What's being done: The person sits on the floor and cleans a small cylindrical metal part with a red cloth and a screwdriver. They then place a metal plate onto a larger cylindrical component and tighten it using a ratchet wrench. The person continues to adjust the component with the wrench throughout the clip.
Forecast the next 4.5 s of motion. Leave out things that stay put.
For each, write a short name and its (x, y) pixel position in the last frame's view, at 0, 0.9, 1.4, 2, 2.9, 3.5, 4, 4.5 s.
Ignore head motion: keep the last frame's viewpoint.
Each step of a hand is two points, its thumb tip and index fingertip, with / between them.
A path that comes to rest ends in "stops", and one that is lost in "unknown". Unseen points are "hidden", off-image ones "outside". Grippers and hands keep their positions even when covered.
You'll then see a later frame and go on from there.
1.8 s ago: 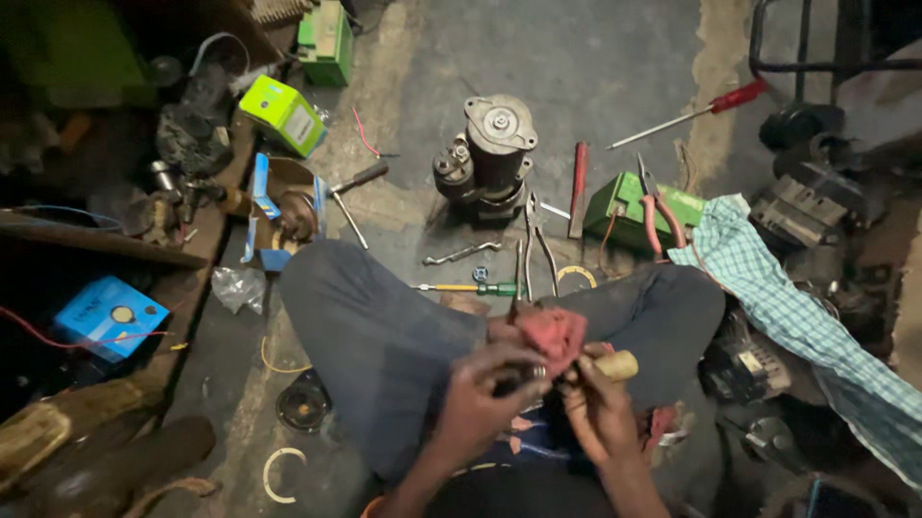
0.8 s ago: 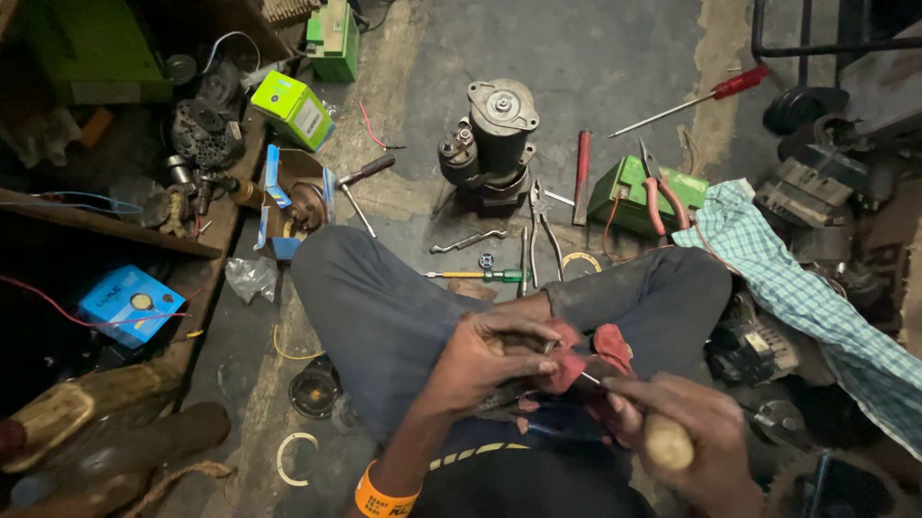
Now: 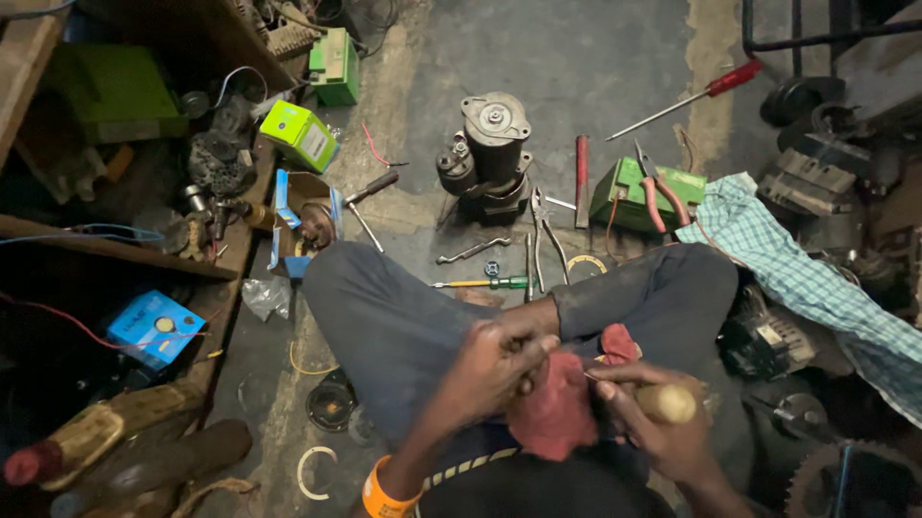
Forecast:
red cloth: (555, 406) (570, 370) (591, 368) (586, 366) (551, 385) (575, 369) (585, 367) (581, 391)
wooden-handled screwdriver: (655, 397) (665, 376) (689, 410) (656, 425) (647, 397) (649, 410) (673, 401) (674, 395)
left hand: (548, 346)/(543, 363) (555, 323)/(559, 344) (567, 339)/(580, 329) (565, 341)/(579, 332) (549, 327)/(538, 365) (555, 329)/(559, 354) (557, 359)/(562, 350) (563, 361)/(573, 380)
right hand: (607, 390)/(596, 376) (625, 378)/(611, 371) (650, 390)/(641, 375) (627, 391)/(628, 375) (603, 388)/(596, 380) (617, 391)/(614, 370) (631, 397)/(619, 387) (638, 395)/(621, 392)

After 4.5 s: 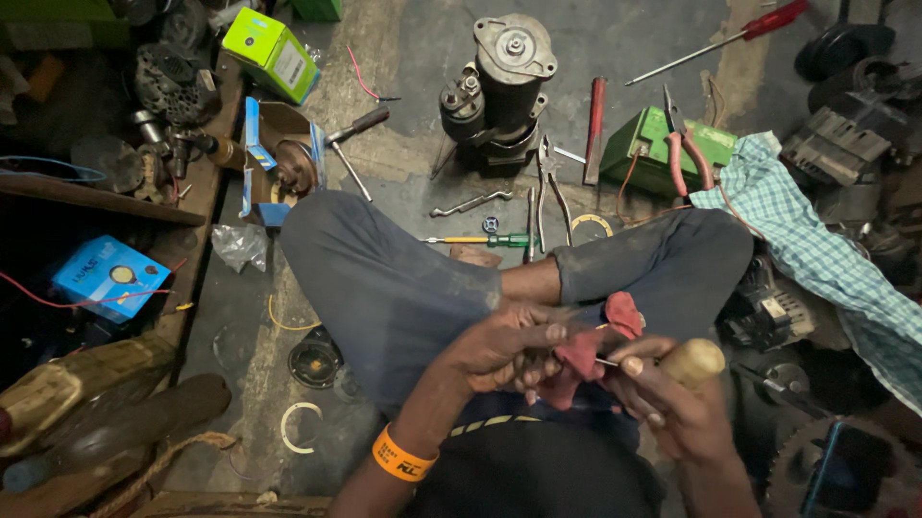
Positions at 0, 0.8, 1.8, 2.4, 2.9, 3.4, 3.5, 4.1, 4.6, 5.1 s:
small cylindrical metal cap: hidden (561, 321) hidden hidden hidden hidden hidden (545, 310) (561, 318) hidden
red cloth: (576, 360) (611, 359) (593, 335) (583, 336) (561, 342) (569, 330) (568, 327) (584, 336) (589, 346) (564, 334)
wooden-handled screwdriver: (674, 364) (750, 389) (666, 373) (659, 388) (669, 369) (684, 367) (712, 380) (666, 366) (654, 362) (617, 395)
left hand: (558, 329)/(568, 348) (546, 320)/(568, 311) (568, 333)/(580, 311) (566, 312)/(582, 298) (532, 293)/(546, 296) (538, 301)/(554, 301) (528, 296)/(542, 293) (546, 317)/(543, 303) (559, 321)/(565, 305) (546, 292)/(569, 293)
right hand: (636, 364)/(618, 361) (717, 392)/(697, 375) (627, 372)/(619, 374) (608, 367)/(601, 355) (617, 364)/(608, 350) (647, 354)/(645, 340) (668, 361)/(666, 348) (631, 357)/(619, 350) (627, 352)/(619, 342) (586, 359)/(581, 352)

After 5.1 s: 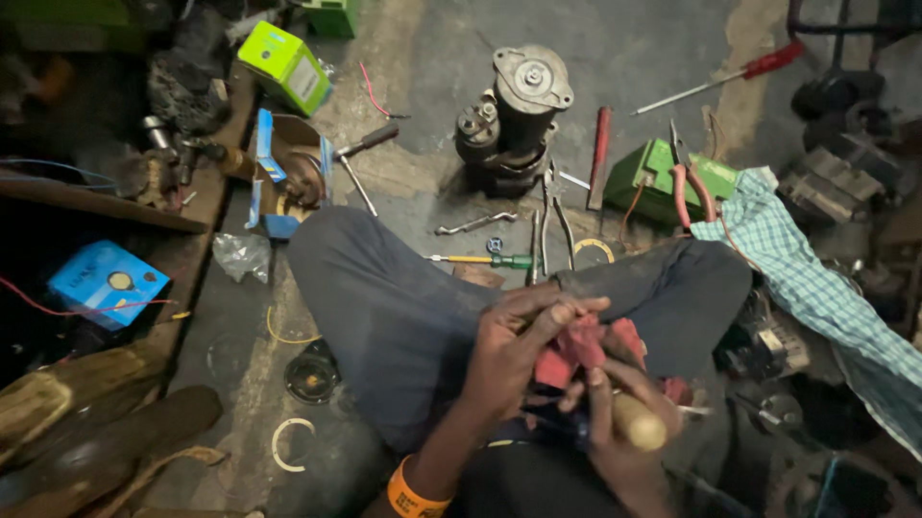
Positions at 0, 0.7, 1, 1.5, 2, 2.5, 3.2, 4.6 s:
small cylindrical metal cap: hidden hidden hidden hidden (544, 325) (556, 338) (565, 340) (564, 339)
red cloth: (579, 351) (583, 327) (553, 316) (575, 347) (625, 404) (575, 344) stops
wooden-handled screwdriver: (628, 413) (633, 388) (640, 356) (634, 386) (714, 413) (695, 418) (686, 421) (729, 440)
left hand: (565, 309)/(586, 310) (574, 287)/(587, 287) (531, 267)/(547, 261) (547, 313)/(554, 297) (526, 330)/(541, 308) (541, 341)/(559, 322) (548, 330)/(573, 327) (550, 315)/(581, 332)
right hand: (598, 376)/(592, 369) (616, 350)/(607, 350) (617, 357)/(604, 355) (593, 344)/(592, 328) (653, 411)/(636, 389) (653, 393)/(657, 380) (640, 386)/(643, 373) (669, 416)/(667, 403)

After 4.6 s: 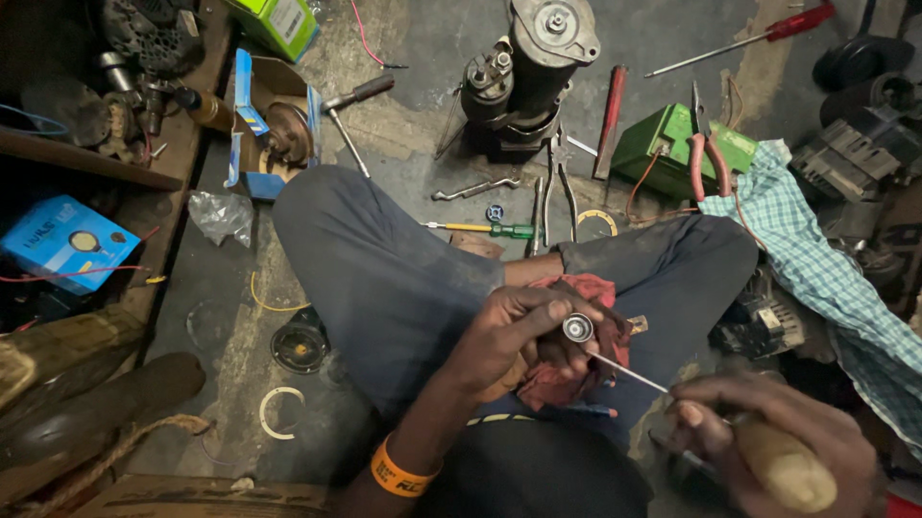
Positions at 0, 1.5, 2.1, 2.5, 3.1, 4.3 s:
small cylindrical metal cap: (576, 328) (538, 324) hidden hidden hidden (538, 287)
wooden-handled screwdriver: (749, 440) (635, 360) (649, 374) (646, 377) (632, 394) (628, 324)
left hand: (562, 302)/(595, 320) (536, 323)/(541, 305) (539, 324)/(548, 308) (555, 332)/(566, 320) (560, 330)/(570, 317) (534, 297)/(537, 279)
right hand: (684, 413)/(684, 398) (607, 358)/(602, 349) (616, 364)/(611, 354) (617, 368)/(613, 355) (624, 378)/(618, 357) (594, 323)/(586, 315)

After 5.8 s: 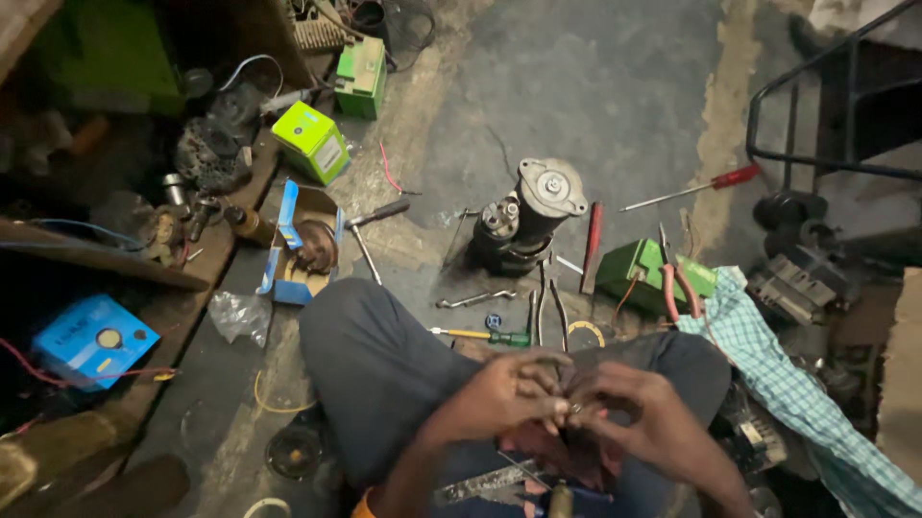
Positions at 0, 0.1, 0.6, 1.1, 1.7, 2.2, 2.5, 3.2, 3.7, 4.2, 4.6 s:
small cylindrical metal cap: (575, 410) (568, 366) (566, 187) (567, 183) (548, 178) (558, 187) stops
steel combination pliers: (550, 302) (550, 302) (550, 302) (550, 302) (550, 302) (556, 294) (558, 297) (627, 305) (631, 212) (590, 216) (594, 213)
left hand: (561, 402)/(570, 364) (544, 354)/(550, 319) (498, 176)/(499, 162) (503, 173)/(508, 170) (523, 212)/(513, 159) (562, 238)/(556, 173) (560, 233)/(568, 185) (554, 226)/(556, 172) (555, 224)/(534, 148) stops
right hand: (584, 415)/(580, 394) (593, 377)/(589, 358) (576, 195)/(570, 180) (580, 195)/(565, 180) (579, 163)/(571, 147) (537, 317)/(572, 299) (541, 314)/(557, 317) (625, 332)/(625, 313) (648, 281)/(675, 188) (619, 284)/(611, 196) (623, 274)/(617, 191)

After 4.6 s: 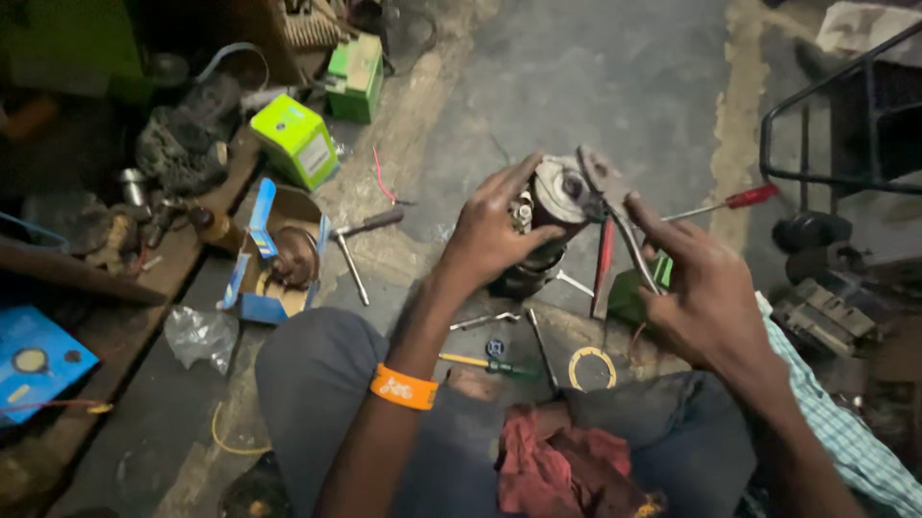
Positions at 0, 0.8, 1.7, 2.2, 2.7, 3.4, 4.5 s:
steel combination pliers: (617, 213) (652, 298) (553, 316) (563, 314) stops
long bolt with metal tab: hidden hidden (449, 223) (413, 220) (437, 255) (432, 222) (412, 211)
left hand: (560, 232)/(538, 146) (564, 235)/(542, 150) (439, 244)/(443, 239) (422, 248)/(418, 241) (451, 250)/(441, 271) (429, 224)/(449, 231) (420, 216)/(434, 216)
right hand: (644, 289)/(639, 190) (616, 339)/(658, 280) (559, 340)/(563, 322) (558, 343)/(553, 332) (536, 346)/(531, 331) (450, 304)/(454, 284) (557, 110)/(573, 101)

